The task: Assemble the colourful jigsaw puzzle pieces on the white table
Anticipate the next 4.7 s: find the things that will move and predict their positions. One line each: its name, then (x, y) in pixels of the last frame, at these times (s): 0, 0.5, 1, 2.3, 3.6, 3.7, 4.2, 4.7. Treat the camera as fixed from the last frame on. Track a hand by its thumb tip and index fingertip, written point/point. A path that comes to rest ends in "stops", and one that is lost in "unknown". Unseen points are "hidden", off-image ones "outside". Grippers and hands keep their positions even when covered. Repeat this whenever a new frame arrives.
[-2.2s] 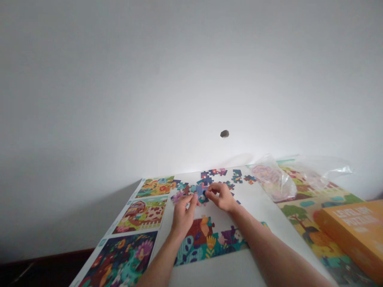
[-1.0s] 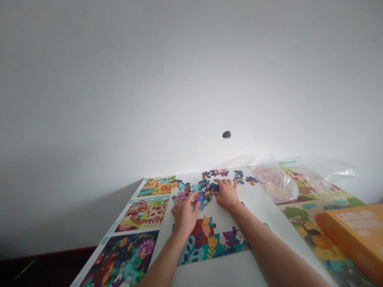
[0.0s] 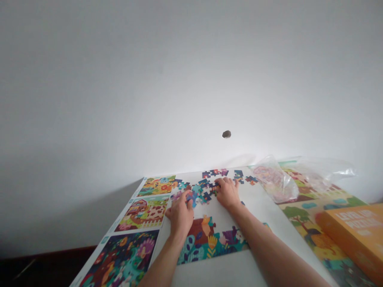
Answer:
dark blue puzzle piece: (191, 197) (192, 197) (196, 197) (202, 199) (213, 198) (216, 195) (217, 198) hidden
navy and teal puzzle piece: (207, 195) (208, 195) (216, 205) (222, 202) hidden hidden hidden hidden
left hand: (188, 202)/(190, 193) (188, 201)/(190, 192) (191, 201)/(192, 192) (198, 201)/(199, 192) (193, 200)/(193, 195) (192, 202)/(192, 195) (185, 204)/(187, 194) (193, 202)/(193, 195)
right hand: (220, 188)/(216, 182) (207, 204)/(203, 191) (219, 198)/(220, 203) (221, 197)/(220, 193) (219, 200)/(216, 192) (222, 198)/(219, 190) (219, 205)/(213, 201) (210, 215)/(204, 204)

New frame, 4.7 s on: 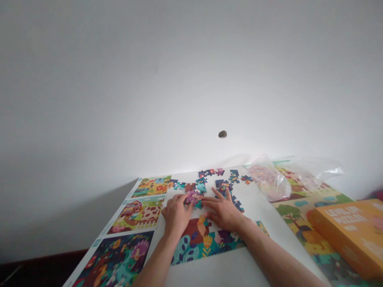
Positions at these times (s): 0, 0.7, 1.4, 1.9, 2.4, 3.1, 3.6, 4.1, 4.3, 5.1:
pink flower puzzle piece: (193, 198) (210, 198) (204, 198) (203, 203) (204, 204) (202, 203) (208, 192) stops
purple flower puzzle piece: hidden (186, 197) (186, 197) (188, 195) (202, 190) stops
turquoise puzzle piece: hidden hidden hidden hidden (185, 200) (183, 199) (186, 199) (202, 198) (205, 199) (211, 219)
left hand: (189, 202)/(189, 196) (186, 202)/(185, 198) (186, 202)/(179, 194) (183, 202)/(185, 195) (182, 204)/(185, 194) (181, 203)/(176, 191) (184, 205)/(183, 189) (197, 198)/(196, 192) (199, 201)/(200, 198) (201, 207)/(202, 213)
right hand: (206, 215)/(200, 204) (210, 207)/(208, 202) (209, 211)/(204, 201) (211, 205)/(205, 205) (220, 201)/(209, 197) (212, 208)/(204, 204) (210, 211)/(202, 203) (208, 201)/(208, 201) (211, 199)/(208, 192) (214, 213)/(213, 215)

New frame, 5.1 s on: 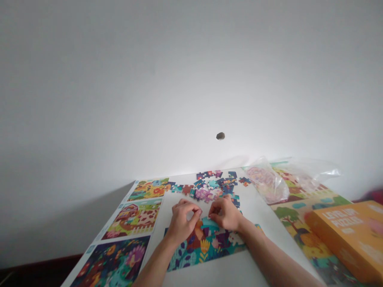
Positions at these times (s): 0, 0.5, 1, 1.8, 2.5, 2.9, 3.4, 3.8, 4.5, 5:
pink flower puzzle piece: (208, 195) (208, 195) hidden hidden (208, 204) (208, 204) (208, 204) hidden hidden (206, 206)
purple flower puzzle piece: (200, 194) (200, 194) (200, 195) (200, 204) (200, 203) (198, 203) (198, 203) (202, 203) hidden hidden
turquoise puzzle piece: (208, 222) (193, 201) (190, 204) (188, 206) (186, 206) (185, 207) (188, 205) (193, 202) hidden hidden
left hand: (199, 210)/(200, 216) (187, 203)/(187, 199) (192, 209)/(192, 199) (188, 208)/(190, 196) (195, 212)/(199, 204) (187, 207)/(184, 200) (181, 213)/(192, 199) (197, 213)/(202, 205) (201, 220)/(209, 208) (200, 217)/(202, 203)
right hand: (212, 216)/(211, 218) (212, 203)/(209, 195) (204, 217)/(201, 202) (205, 214)/(201, 202) (204, 214)/(206, 195) (206, 210)/(209, 193) (212, 202)/(218, 190) (209, 206)/(211, 191) (226, 201)/(223, 185) (220, 201)/(216, 190)

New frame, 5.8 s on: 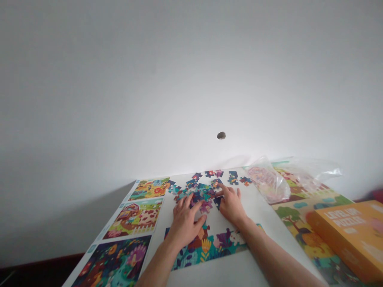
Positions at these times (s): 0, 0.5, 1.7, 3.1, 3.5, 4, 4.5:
teal patterned puzzle piece: hidden hidden (203, 203) (198, 200) (203, 202) (191, 203) (193, 205)
navy patterned puzzle piece: (218, 202) (218, 202) (218, 202) (220, 198) (211, 203) (218, 201) (219, 201)
left hand: (202, 215)/(203, 202) (202, 215)/(204, 201) (201, 212)/(204, 198) (196, 207)/(199, 194) (201, 211)/(204, 197) (189, 207)/(193, 200) (193, 209)/(197, 203)
right hand: (226, 203)/(218, 185) (230, 199)/(235, 196) (232, 205)/(223, 193) (222, 201)/(226, 196) (213, 201)/(211, 199) (221, 197)/(218, 197) (221, 197)/(218, 198)

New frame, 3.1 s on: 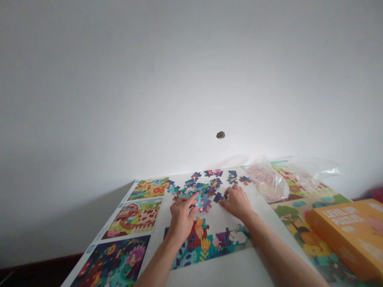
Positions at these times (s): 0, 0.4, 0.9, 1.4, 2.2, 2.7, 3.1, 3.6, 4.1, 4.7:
teal patterned puzzle piece: (197, 199) (202, 202) (190, 203) (192, 205) hidden hidden hidden hidden hidden hidden
navy patterned puzzle piece: (219, 198) (210, 203) (218, 200) (218, 200) (221, 197) (222, 198) (222, 198) hidden hidden hidden
left hand: (195, 206)/(199, 194) (200, 211)/(204, 196) (189, 206)/(192, 199) (192, 208)/(196, 203) (196, 211)/(201, 206) (195, 211)/(200, 207) (194, 211)/(200, 207) stops
right hand: (221, 201)/(225, 195) (212, 200)/(210, 199) (220, 196)/(217, 196) (220, 197)/(217, 198) (226, 192)/(225, 191) unknown

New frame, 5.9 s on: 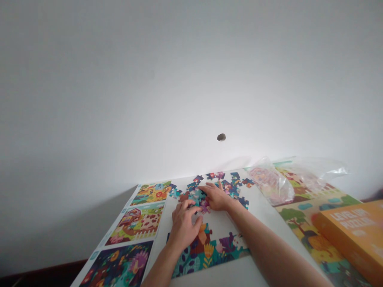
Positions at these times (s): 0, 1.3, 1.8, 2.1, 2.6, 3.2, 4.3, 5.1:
dark teal puzzle piece: (202, 194) (210, 189) (206, 204) (206, 203) (204, 196) (200, 198) hidden hidden
left hand: (198, 215)/(202, 211) (198, 214)/(200, 198) (199, 211)/(200, 205) (201, 211)/(201, 205) (196, 209)/(197, 203) (194, 212)/(198, 204) (188, 212)/(191, 200) (187, 212)/(190, 200)
right hand: (210, 201)/(198, 187) (211, 185)/(209, 183) (205, 197)/(204, 196) (206, 196)/(203, 196) (208, 192)/(204, 189) (205, 201)/(199, 196) (200, 210)/(193, 200) (201, 205)/(193, 197)

